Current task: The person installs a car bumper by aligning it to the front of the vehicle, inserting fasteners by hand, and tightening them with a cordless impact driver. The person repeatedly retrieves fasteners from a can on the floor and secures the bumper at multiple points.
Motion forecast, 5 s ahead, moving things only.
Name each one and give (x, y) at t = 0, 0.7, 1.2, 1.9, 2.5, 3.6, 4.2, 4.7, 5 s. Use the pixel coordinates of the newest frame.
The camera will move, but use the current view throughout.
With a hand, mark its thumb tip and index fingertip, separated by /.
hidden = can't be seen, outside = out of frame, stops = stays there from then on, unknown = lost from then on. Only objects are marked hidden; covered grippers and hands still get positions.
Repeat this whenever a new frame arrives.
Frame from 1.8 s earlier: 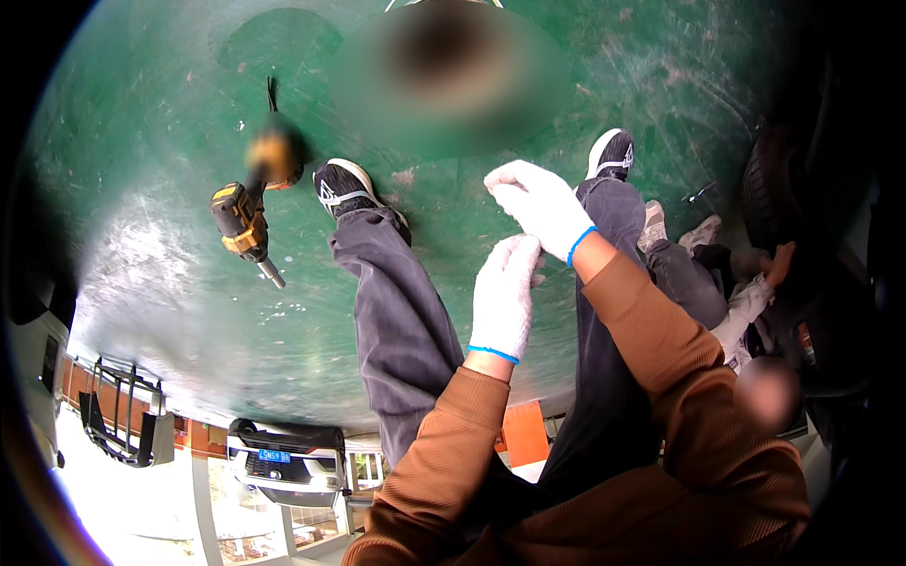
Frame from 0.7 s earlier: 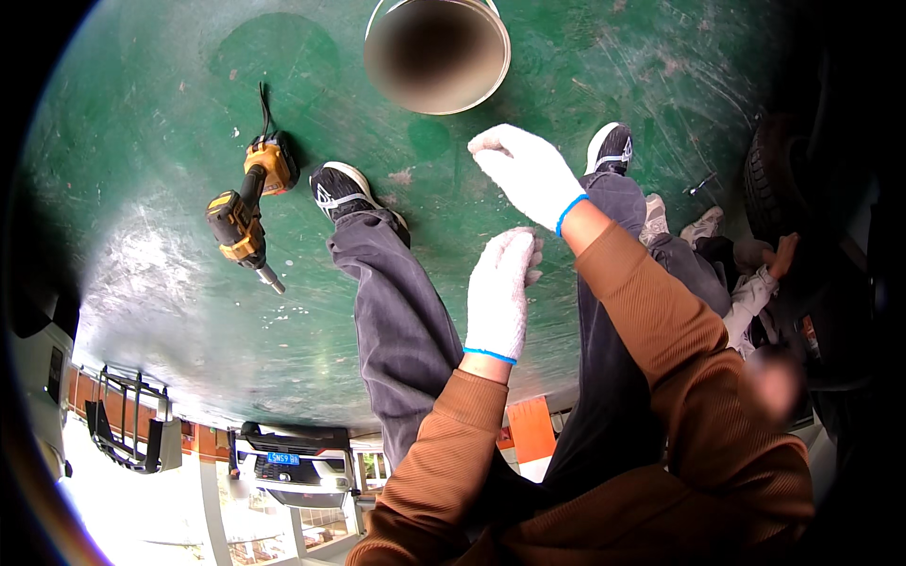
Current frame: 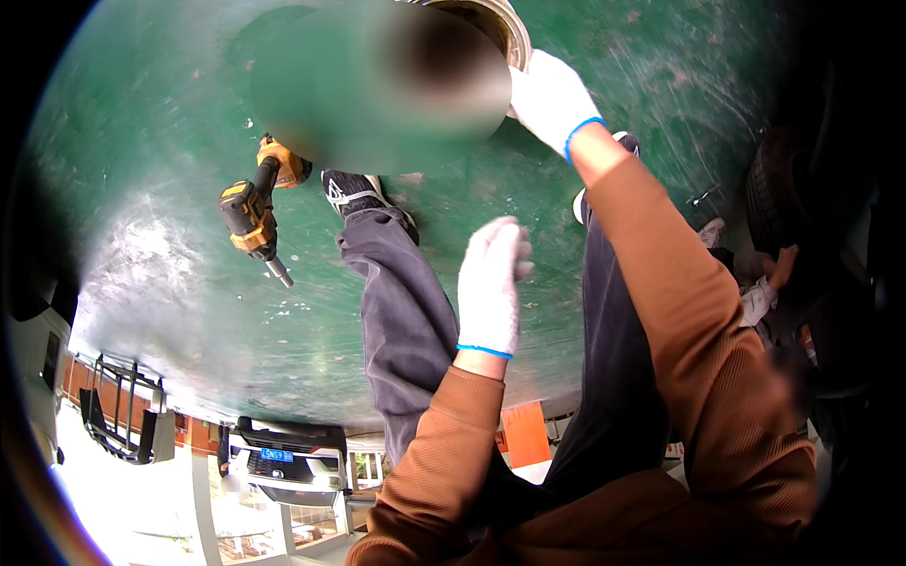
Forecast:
open metal can of fasteners: (453, 61) (419, 242) (411, 256) (428, 241) (427, 243) (414, 231) (421, 222) (428, 221) (429, 225)
left hand: (502, 227)/(506, 220) (388, 227)/(423, 187) (412, 228)/(445, 179) (417, 227)/(449, 190) (419, 225)/(447, 190) (410, 233)/(433, 192) (399, 240)/(424, 194) (407, 237)/(429, 192) (441, 234)/(443, 191)
right hand: (497, 73)/(513, 78) (507, 222)/(545, 205) (469, 229)/(527, 214) (447, 211)/(524, 210) (446, 205)/(524, 208) (432, 155)/(515, 187) (447, 124)/(501, 150) (452, 130)/(514, 147) (454, 132)/(514, 158)

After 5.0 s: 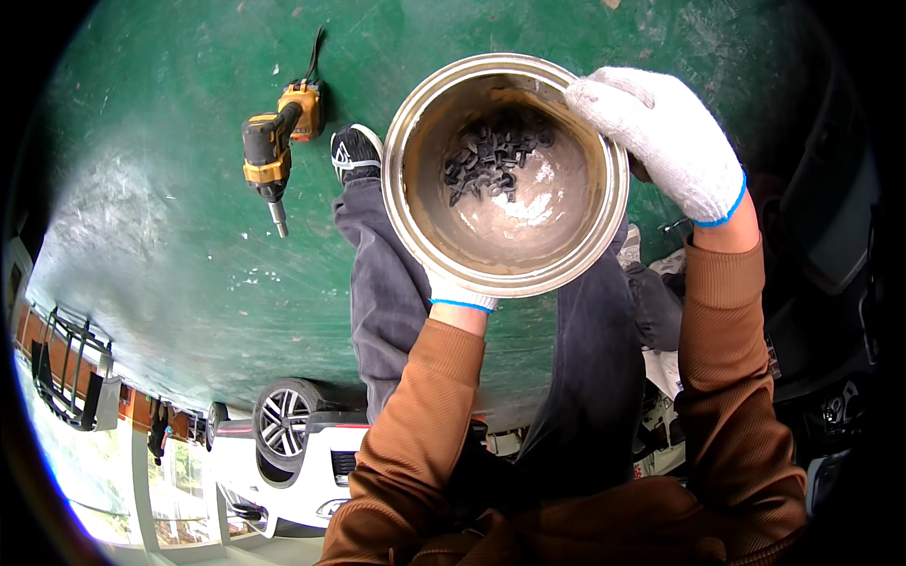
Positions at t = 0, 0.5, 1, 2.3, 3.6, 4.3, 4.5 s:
open metal can of fasteners: (505, 174) (515, 183) (630, 383) outside hidden hidden hidden
left hand: (472, 203)/(474, 166) (443, 196)/(470, 169) (440, 295)/(485, 224) unknown
right hand: (568, 94)/(589, 134) (593, 114)/(590, 129) (779, 419)/(785, 350) outside outside/(327, 549) (249, 539)/(259, 524) (228, 543)/(236, 528)

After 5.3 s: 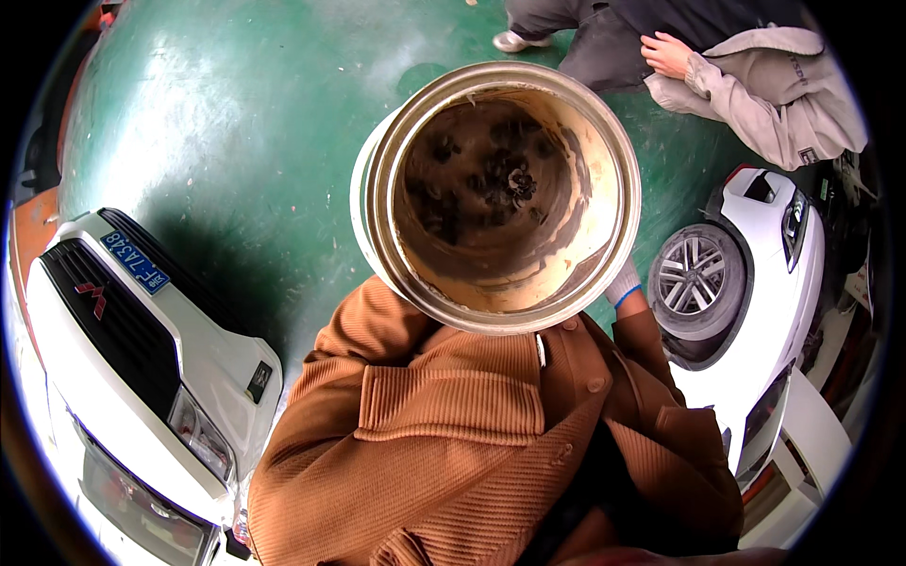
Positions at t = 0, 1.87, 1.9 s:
right hand: (583, 233)/(575, 226) (482, 384)/(486, 373) (478, 388)/(483, 378)

